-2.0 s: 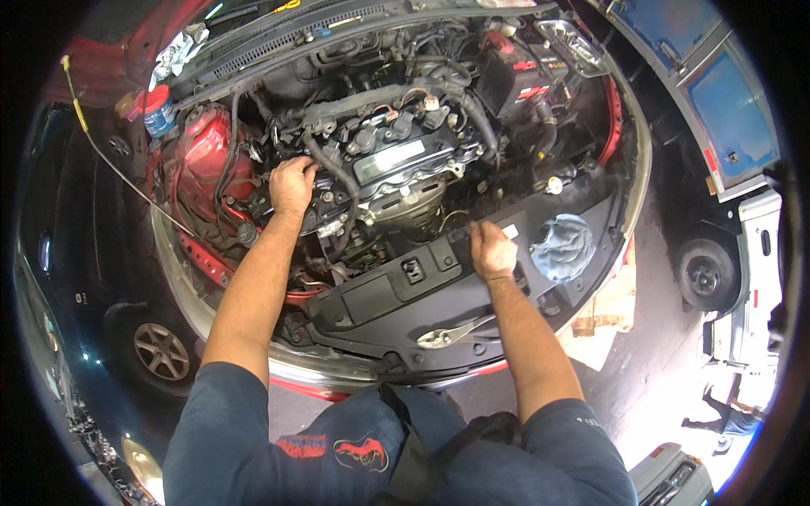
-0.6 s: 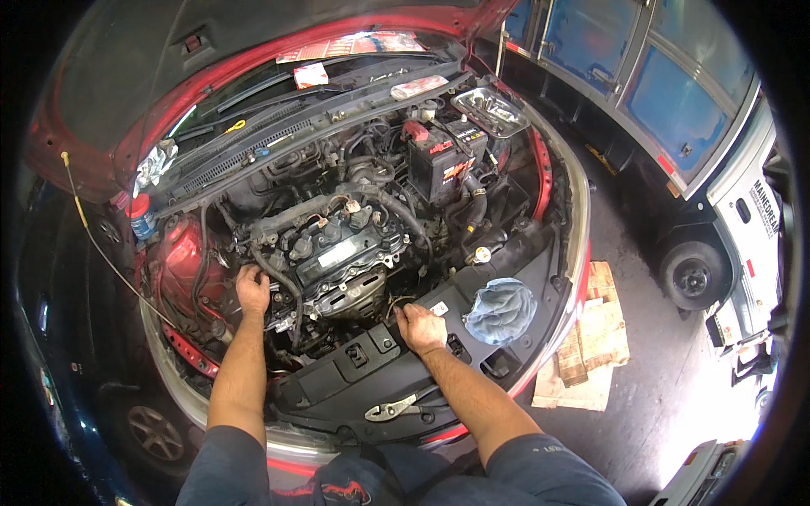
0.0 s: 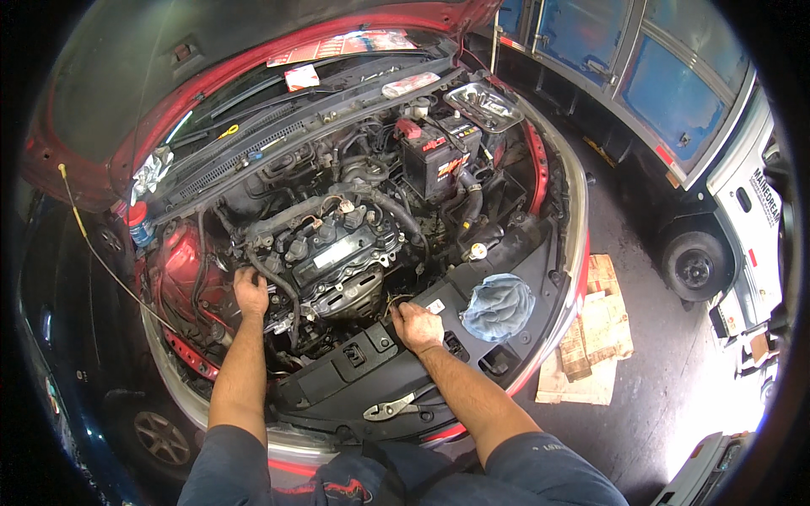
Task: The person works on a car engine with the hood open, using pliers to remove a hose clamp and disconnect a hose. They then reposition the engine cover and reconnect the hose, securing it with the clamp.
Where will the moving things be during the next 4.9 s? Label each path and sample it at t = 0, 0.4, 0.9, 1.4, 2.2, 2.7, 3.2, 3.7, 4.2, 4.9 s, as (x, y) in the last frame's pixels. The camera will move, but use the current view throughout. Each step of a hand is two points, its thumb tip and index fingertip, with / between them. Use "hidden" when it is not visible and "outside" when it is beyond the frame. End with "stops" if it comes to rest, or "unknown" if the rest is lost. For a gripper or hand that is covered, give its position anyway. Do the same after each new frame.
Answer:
left hand: (261, 274)/(253, 270) (262, 274)/(253, 269) (262, 276)/(254, 271) (260, 276)/(253, 269) (261, 276)/(254, 269) (261, 274)/(253, 270) (260, 274)/(251, 270) (257, 274)/(250, 266) (257, 272)/(246, 261) (410, 317)/(407, 304)
right hand: (392, 309)/(403, 315) (392, 309)/(403, 315) (393, 309)/(403, 315) (392, 309)/(403, 315) (393, 309)/(402, 315) (392, 308)/(403, 314) (390, 308)/(401, 315) (390, 309)/(400, 315) (393, 304)/(401, 309) (411, 300)/(407, 297)

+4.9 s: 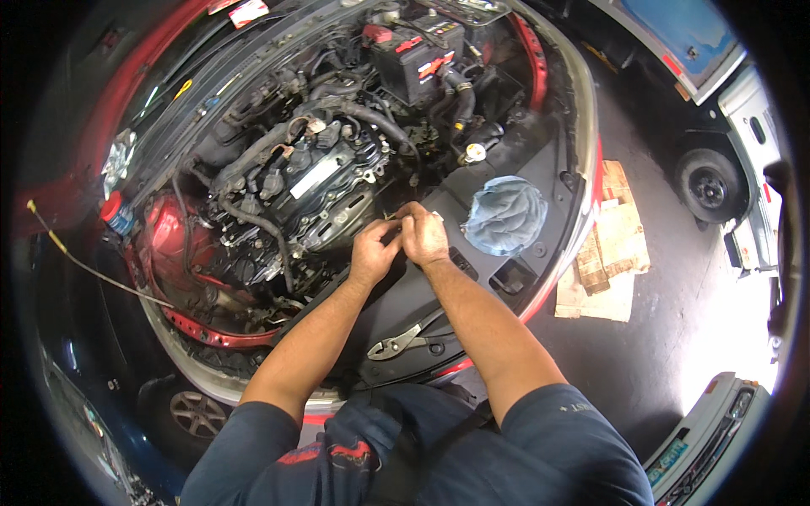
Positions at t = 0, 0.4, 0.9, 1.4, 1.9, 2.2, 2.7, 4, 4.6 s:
small metal bolt: (397, 224) (394, 221) (335, 225) (288, 174) (287, 152) (291, 151) hidden hidden hidden
left hand: (405, 236)/(400, 222) (401, 230)/(397, 222) (324, 211)/(328, 213) (287, 176)/(284, 174) (285, 173)/(283, 169) (294, 171)/(288, 166) (297, 174)/(291, 170) (290, 172)/(281, 170) (293, 171)/(285, 165)

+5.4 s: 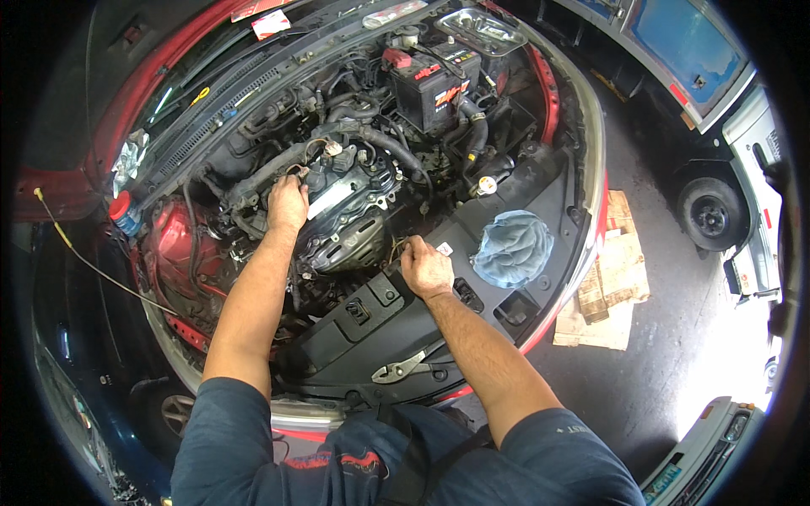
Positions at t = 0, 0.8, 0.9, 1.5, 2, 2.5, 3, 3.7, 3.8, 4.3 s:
small metal bolt: hidden hidden hidden hidden hidden hidden (406, 244) (412, 242) (412, 242) (409, 210)
left hand: (302, 191)/(299, 183) (302, 193)/(298, 187) (301, 194)/(298, 188) (302, 193)/(300, 187) (303, 193)/(297, 187) (305, 192)/(299, 186) (304, 192)/(300, 187) (304, 190)/(303, 186) (304, 191)/(303, 186) (349, 321)/(336, 295)
right hand: (406, 247)/(411, 245) (406, 251)/(411, 249) (406, 251)/(411, 249) (408, 248)/(411, 246) (407, 248)/(412, 246) (408, 248)/(412, 245) (403, 246)/(412, 244) (411, 247)/(414, 237) (410, 247)/(414, 236) (408, 212)/(414, 206)

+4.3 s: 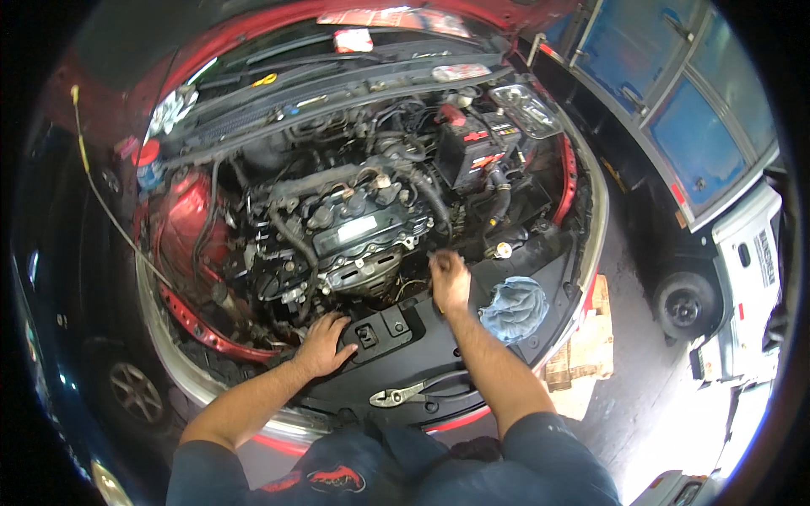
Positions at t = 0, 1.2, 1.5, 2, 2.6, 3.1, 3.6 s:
right hand: (432, 257)/(437, 253) (401, 184)/(412, 184) (413, 185)/(418, 184) (416, 179)/(420, 176) (416, 178)/(425, 174) (414, 182)/(422, 177) (409, 181)/(419, 178)

